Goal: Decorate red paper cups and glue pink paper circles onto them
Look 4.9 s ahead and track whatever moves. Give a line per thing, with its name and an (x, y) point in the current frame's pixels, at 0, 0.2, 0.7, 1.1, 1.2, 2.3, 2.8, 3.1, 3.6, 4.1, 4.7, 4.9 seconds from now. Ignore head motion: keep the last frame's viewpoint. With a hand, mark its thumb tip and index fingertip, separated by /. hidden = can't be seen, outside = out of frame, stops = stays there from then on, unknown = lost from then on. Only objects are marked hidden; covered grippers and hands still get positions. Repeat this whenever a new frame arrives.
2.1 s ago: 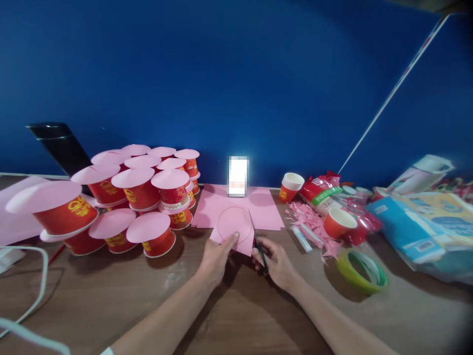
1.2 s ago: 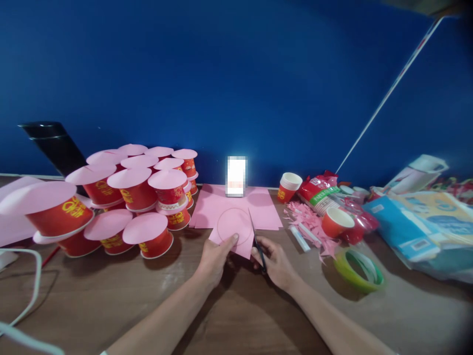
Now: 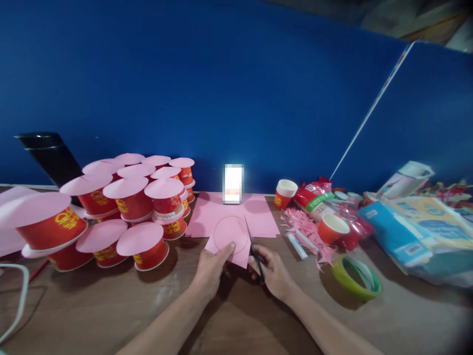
pink paper with a traced circle: (230, 236) (230, 236) (229, 235) (230, 236) (230, 236) (233, 241) stops
black-handled scissors: (254, 253) (254, 254) (255, 254) (255, 253) (255, 251) (264, 250) (266, 249) (266, 248) (267, 245) (264, 243) stops
left hand: (237, 242)/(234, 239) (237, 242)/(234, 240) (235, 242)/(233, 237) (235, 242)/(233, 236) (235, 242)/(233, 236) (239, 248)/(236, 240) (239, 251)/(236, 243) (240, 251)/(236, 246) (241, 251)/(239, 247) (242, 249)/(239, 242) (240, 245)/(238, 238) (243, 248)/(240, 241)
right hand: (246, 259)/(243, 256) (246, 259)/(243, 256) (246, 258)/(243, 255) (247, 255)/(244, 255) (248, 254)/(245, 251) (256, 248)/(254, 241) (258, 248)/(256, 240) (260, 247)/(257, 240) (261, 244)/(257, 239) (257, 245)/(255, 240) stops

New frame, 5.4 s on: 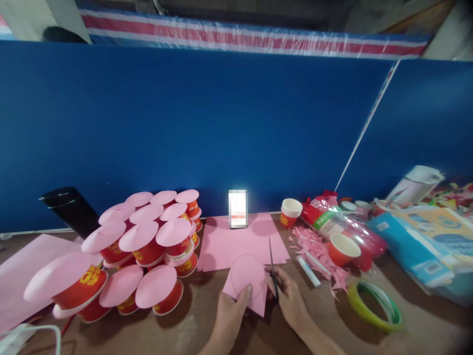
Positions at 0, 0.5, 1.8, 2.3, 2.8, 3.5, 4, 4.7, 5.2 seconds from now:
pink paper with a traced circle: (248, 276) (245, 277) (244, 276) (235, 269) (242, 274) (236, 272) (240, 273) (236, 272) (234, 271)
black-handled scissors: (273, 273) (273, 274) (271, 277) (266, 277) (255, 315) (251, 309) (251, 309) (251, 309) (254, 299)
left hand: (253, 283)/(252, 274) (249, 282)/(249, 276) (246, 281)/(244, 274) (237, 277)/(234, 278) (244, 281)/(248, 282) (240, 276)/(241, 274) (242, 277)/(243, 275) (239, 276)/(241, 275) (237, 276)/(238, 277)
right hand: (266, 277)/(264, 271) (266, 277)/(264, 271) (264, 283)/(268, 275) (260, 284)/(271, 281) (244, 308)/(245, 299) unknown

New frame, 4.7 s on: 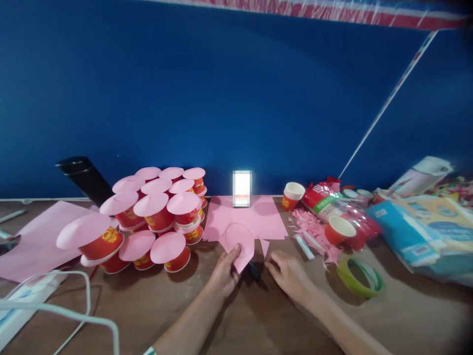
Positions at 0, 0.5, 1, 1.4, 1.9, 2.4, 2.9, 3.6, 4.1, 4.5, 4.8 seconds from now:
pink paper with a traced circle: (239, 242) (237, 240) (238, 241) (244, 241) (242, 233) (236, 229) (238, 231) stops
black-handled scissors: (252, 268) (255, 263) (262, 245) (265, 238) (263, 241) (263, 241) (260, 246) stops
left hand: (242, 245)/(243, 244) (240, 245)/(241, 246) (240, 244)/(241, 243) (247, 247)/(244, 240) (247, 237)/(244, 233) (241, 233)/(236, 233) (242, 233)/(238, 231) (244, 234)/(240, 232) stops
right hand: (268, 260)/(266, 264) (257, 257)/(253, 267) (258, 255)/(255, 242) (259, 246)/(258, 233) (257, 248)/(256, 235) (257, 247)/(255, 237) (255, 252)/(252, 246) stops

